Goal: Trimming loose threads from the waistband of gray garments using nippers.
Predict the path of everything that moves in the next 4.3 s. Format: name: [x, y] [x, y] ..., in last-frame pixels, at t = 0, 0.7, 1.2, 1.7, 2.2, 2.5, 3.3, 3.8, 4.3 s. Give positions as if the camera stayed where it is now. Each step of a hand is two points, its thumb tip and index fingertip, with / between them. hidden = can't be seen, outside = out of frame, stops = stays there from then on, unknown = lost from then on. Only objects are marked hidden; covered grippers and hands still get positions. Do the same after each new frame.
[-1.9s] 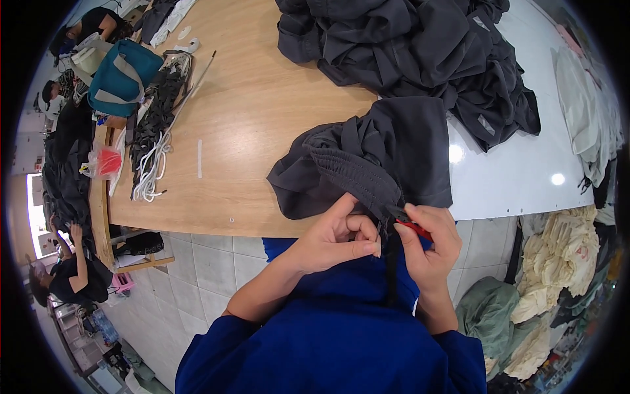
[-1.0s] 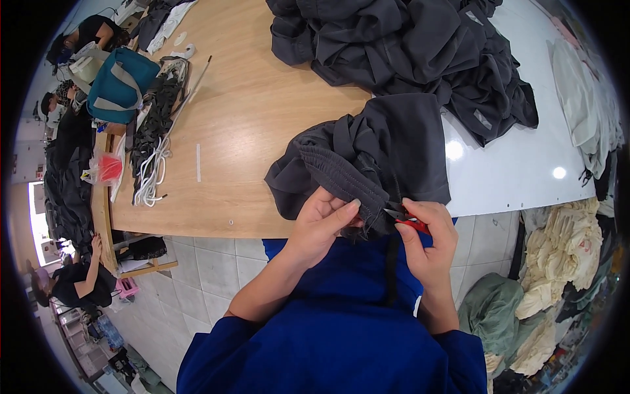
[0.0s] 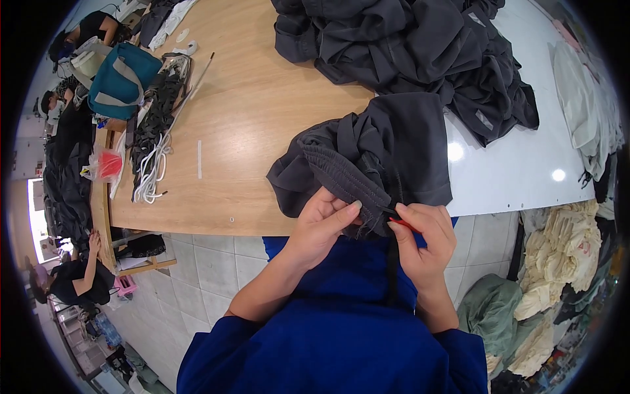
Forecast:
dark gray shorts with elastic waistband: [365, 160] [365, 158] [364, 157] [363, 157] [364, 157] [365, 157] [364, 158] [365, 159] [368, 180]
red thread nippers: [399, 221] [403, 219] [397, 219] [397, 222] [400, 224] [399, 228] [408, 225] [418, 225] [421, 189]
left hand: [351, 206]/[358, 182] [352, 203]/[355, 178] [364, 214]/[362, 179] [369, 224]/[367, 173] [365, 217]/[364, 175] [369, 221]/[367, 174] [368, 225]/[365, 175] [348, 219]/[357, 185] [360, 214]/[355, 210]
right hand: [392, 223]/[403, 204] [384, 225]/[401, 200] [391, 222]/[400, 203] [389, 220]/[397, 201] [392, 224]/[401, 203] [393, 230]/[400, 209] [389, 229]/[403, 206] [400, 221]/[399, 213] [410, 201]/[400, 209]

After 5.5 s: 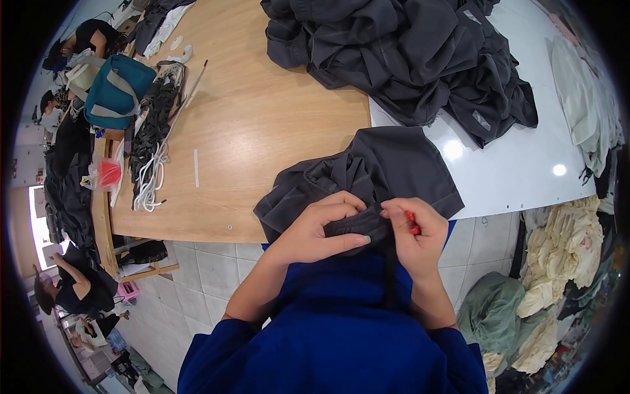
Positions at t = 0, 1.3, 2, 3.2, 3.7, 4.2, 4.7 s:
red thread nippers: [411, 223] [389, 247] [385, 247] [380, 243] [376, 244] [374, 247] [385, 240]
left hand: [363, 243]/[358, 230] [349, 222]/[352, 224] [349, 220]/[350, 224] [348, 220]/[352, 225] [349, 222]/[352, 226] [345, 224]/[350, 229] [351, 225]/[353, 228]
right hand: [392, 207]/[389, 204] [382, 253]/[387, 234] [380, 255]/[384, 234] [377, 251]/[380, 231] [377, 251]/[377, 233] [376, 251]/[374, 238] [381, 245]/[383, 226]

